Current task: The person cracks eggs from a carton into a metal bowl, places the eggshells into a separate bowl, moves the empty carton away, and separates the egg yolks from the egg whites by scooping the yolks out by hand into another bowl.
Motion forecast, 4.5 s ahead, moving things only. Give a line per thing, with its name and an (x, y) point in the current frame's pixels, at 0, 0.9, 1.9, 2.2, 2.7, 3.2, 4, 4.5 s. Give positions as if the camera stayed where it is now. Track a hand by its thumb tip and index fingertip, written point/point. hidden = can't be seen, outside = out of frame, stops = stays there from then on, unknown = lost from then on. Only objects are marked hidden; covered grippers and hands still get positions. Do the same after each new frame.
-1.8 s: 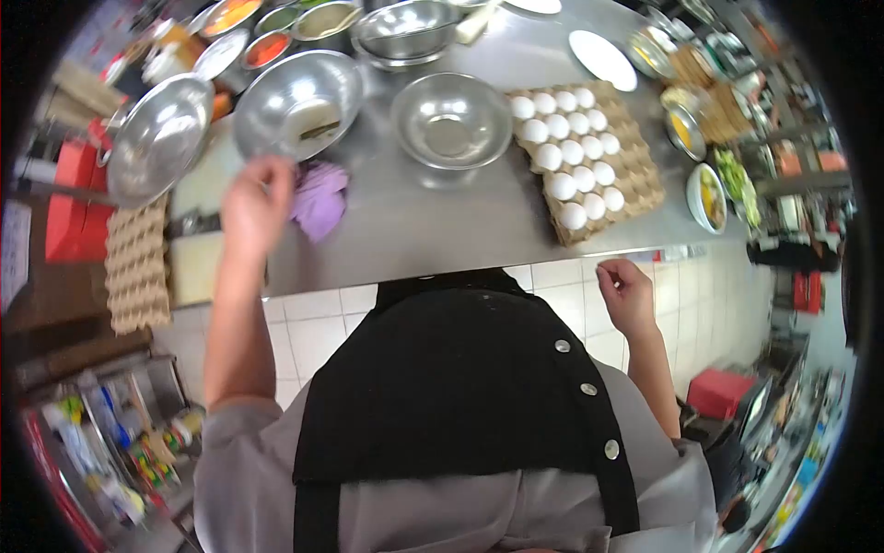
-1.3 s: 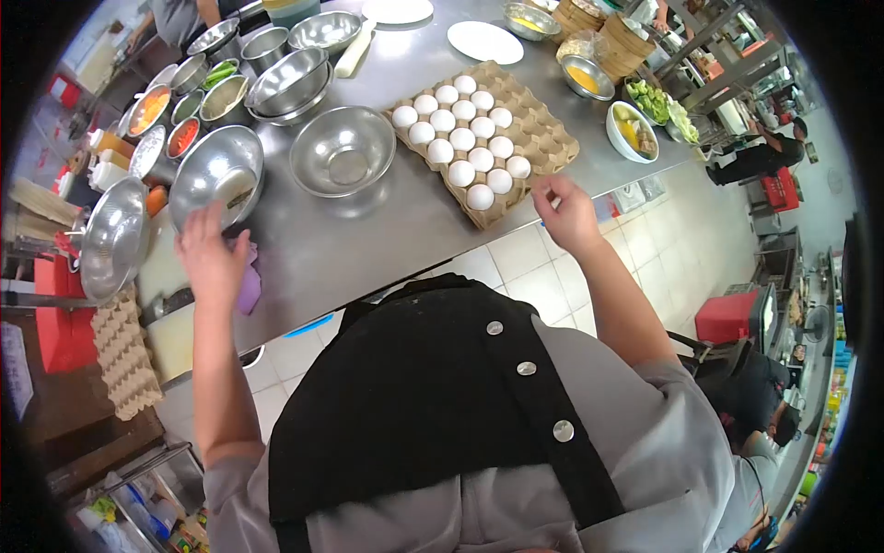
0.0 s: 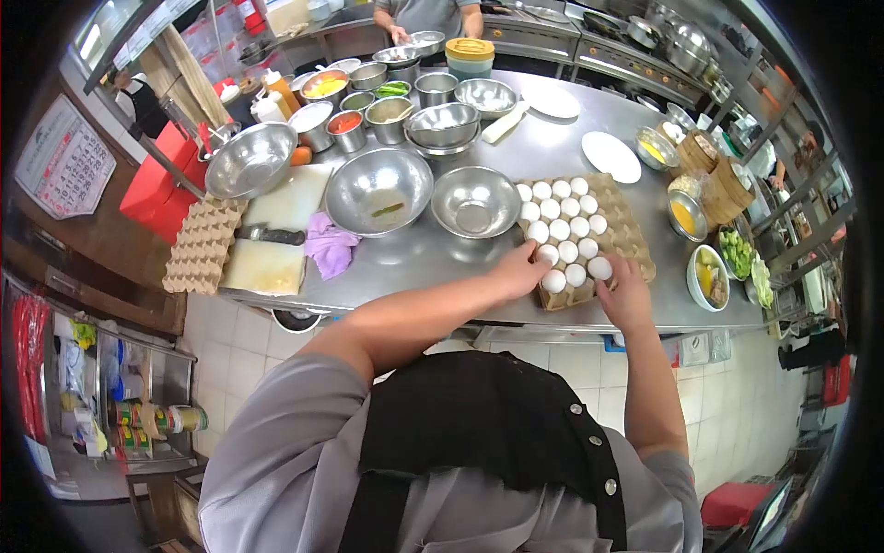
white egg: (599, 268) (549, 315) (504, 196) (483, 194) (476, 196) (479, 196) (369, 202) (369, 202)
white egg: (576, 275) (576, 275) (576, 275) (576, 275) (576, 275) (576, 275) (576, 275) (592, 263)
left hand: (552, 263)/(538, 246) (330, 251)/(330, 248) (336, 264)/(333, 250) stops
right hand: (603, 281)/(611, 257) (535, 321)/(555, 299) (480, 209)/(490, 186) (470, 208)/(473, 186) (461, 208)/(464, 189) (461, 207)/(474, 190) (574, 182)/(577, 183) (596, 275)/(601, 262)

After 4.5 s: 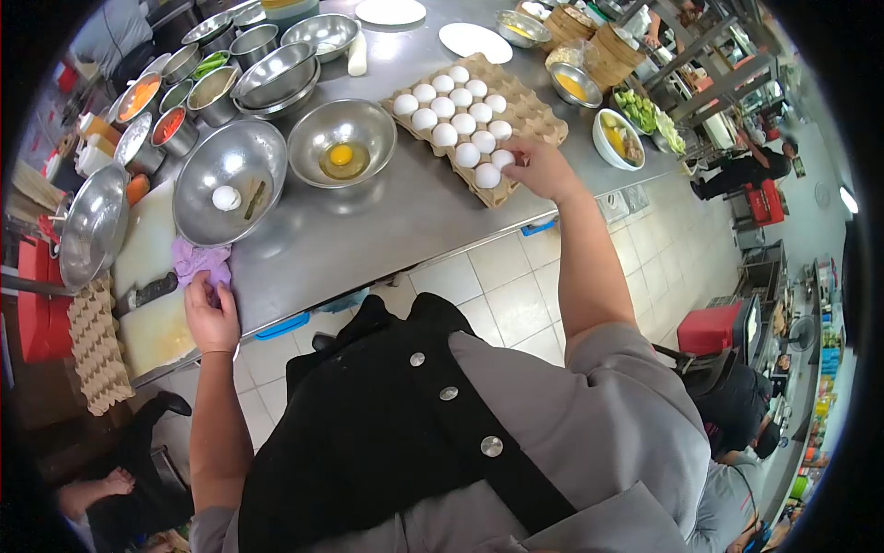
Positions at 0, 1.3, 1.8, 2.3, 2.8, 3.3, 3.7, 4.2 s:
white egg: (503, 160) (378, 110) (343, 131) (343, 135) (342, 126) (285, 169) (239, 211) (239, 211)
white egg: (483, 142) (483, 142) (483, 142) (483, 142) (483, 142) (483, 142) (483, 142) (501, 133)
right hand: (507, 170)/(507, 155) (359, 132)/(362, 102) (337, 151)/(337, 126) (335, 148)/(339, 129) (330, 142)/(336, 120) (219, 103)/(223, 72) (489, 114)/(487, 111) (504, 140)/(505, 121)

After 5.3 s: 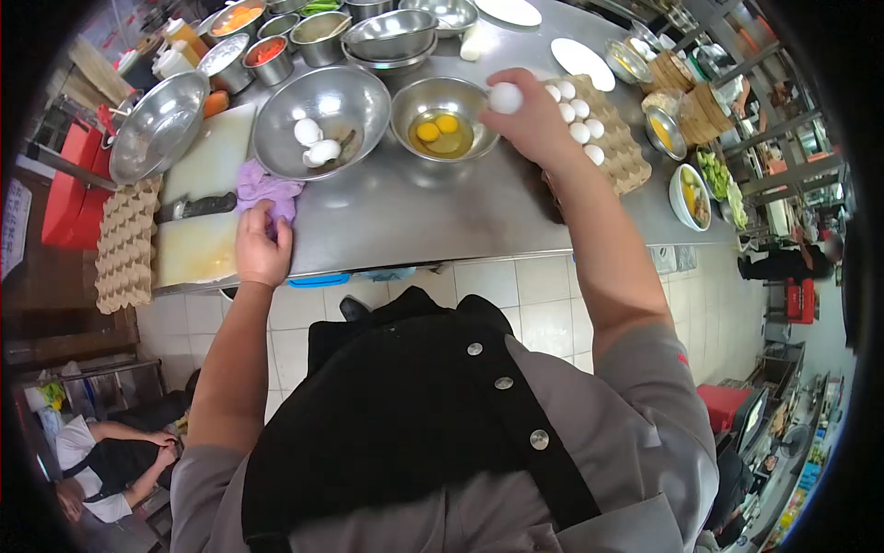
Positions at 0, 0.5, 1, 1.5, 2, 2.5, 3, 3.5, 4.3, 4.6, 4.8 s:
white egg: (504, 98) (452, 111) (449, 109) (436, 52) (292, 140) stops
white egg: (594, 155) (594, 155) (594, 155) (594, 155) (594, 155) (605, 147) (572, 250) (553, 128) (448, 103) (468, 74) (441, 57)
right hand: (484, 113)/(496, 85) (441, 127)/(448, 104) (435, 125)/(448, 101) (400, 79)/(421, 40) (588, 121)/(585, 118) (603, 148)/(600, 143) (560, 253)/(580, 229) (527, 134)/(540, 115) (431, 117)/(445, 94) (442, 98)/(459, 73) (407, 83)/(419, 38)

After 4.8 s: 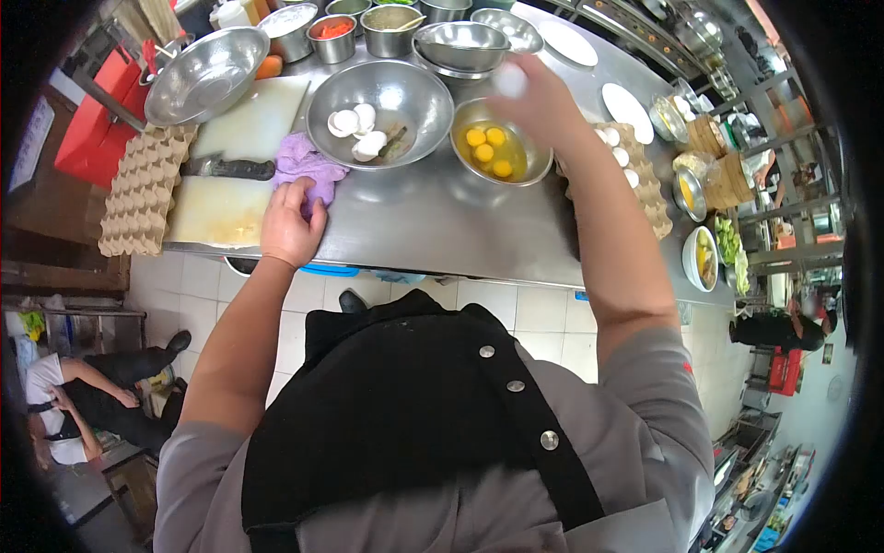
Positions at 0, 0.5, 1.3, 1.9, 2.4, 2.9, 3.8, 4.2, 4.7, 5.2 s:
white egg: (510, 80) (391, 126) (391, 126) (391, 126) (391, 126) (391, 126) (391, 126) hidden hidden hidden
white egg: (602, 238) (602, 238) (595, 284) (603, 211) (519, 120) (506, 124) (478, 53) hidden hidden hidden
white egg: (609, 214) (609, 214) (609, 214) (609, 214) (609, 214) (609, 214) (609, 214) (609, 214) (632, 222) (591, 289)
right hand: (483, 100)/(501, 59) (617, 194)/(622, 195) (601, 285)/(594, 270) (596, 213)/(599, 187) (505, 133)/(514, 115) (492, 139)/(503, 122) (449, 70)/(473, 38) (609, 164)/(615, 163) (624, 224)/(620, 206) (567, 289)/(592, 264)

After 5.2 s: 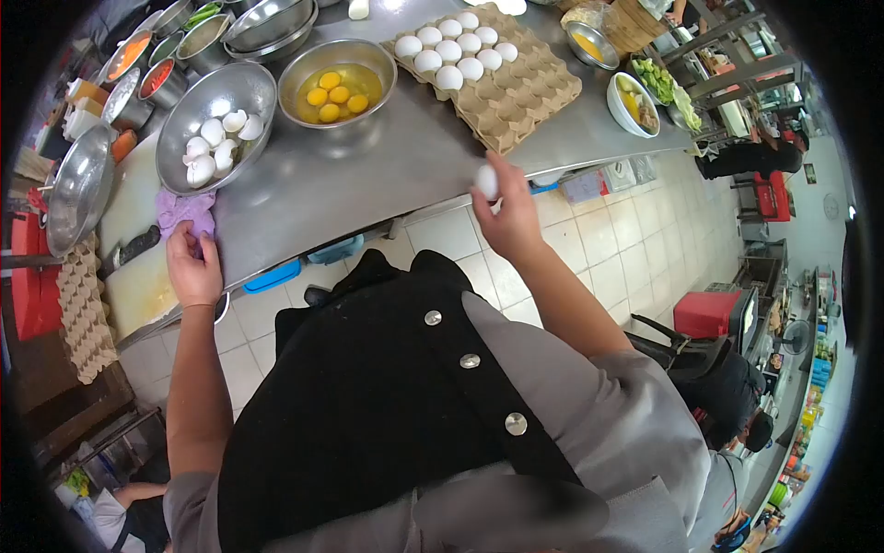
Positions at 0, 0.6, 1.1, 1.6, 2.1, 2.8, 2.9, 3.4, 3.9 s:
white egg: (486, 182) (311, 50) (291, 68) (290, 60) hidden hidden hidden hidden hidden
white egg: (471, 69) (471, 69) (471, 69) (471, 69) (471, 69) (480, 57) (498, 57) (476, 185) (385, 40)
right hand: (474, 193)/(490, 155) (337, 70)/(344, 40) (321, 82)/(334, 57) (320, 80)/(333, 42) outside (476, 59)/(486, 51) (505, 59)/(498, 48) (466, 197)/(478, 163) (362, 62)/(377, 36)

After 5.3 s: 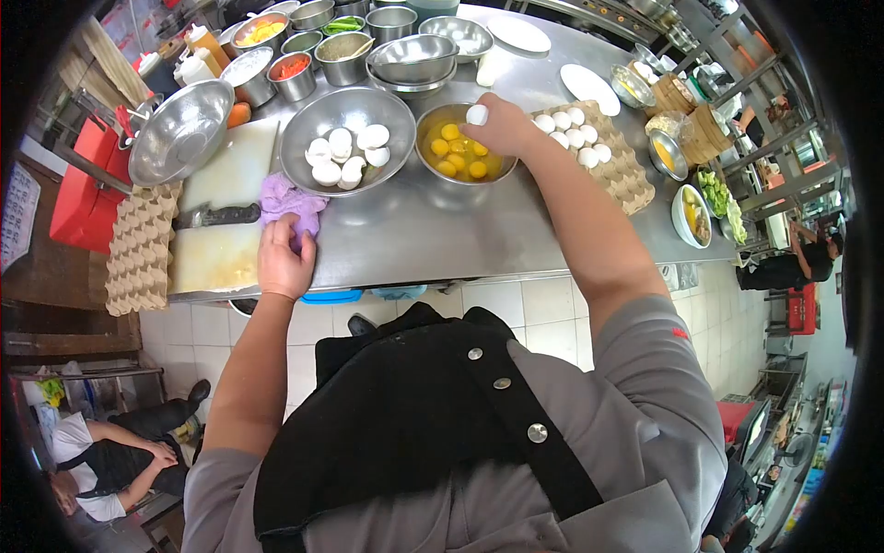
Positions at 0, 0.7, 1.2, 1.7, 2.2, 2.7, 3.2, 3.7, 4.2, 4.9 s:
white egg: (556, 168) (556, 168) (561, 160) (585, 254) (576, 185) (480, 116) (474, 116) (430, 60) hidden hidden
white egg: (588, 158) (588, 158) (588, 158) (588, 158) (588, 158) (588, 158) (588, 158) (588, 158) (588, 158) (603, 199)
right hand: (463, 131)/(480, 109) (494, 31)/(501, 27) (555, 168)/(569, 159) (574, 259)/(592, 235) (556, 189)/(566, 171) (465, 131)/(478, 109) (459, 131)/(475, 110) (406, 80)/(426, 48) (595, 149)/(604, 147) (603, 197)/(595, 185)

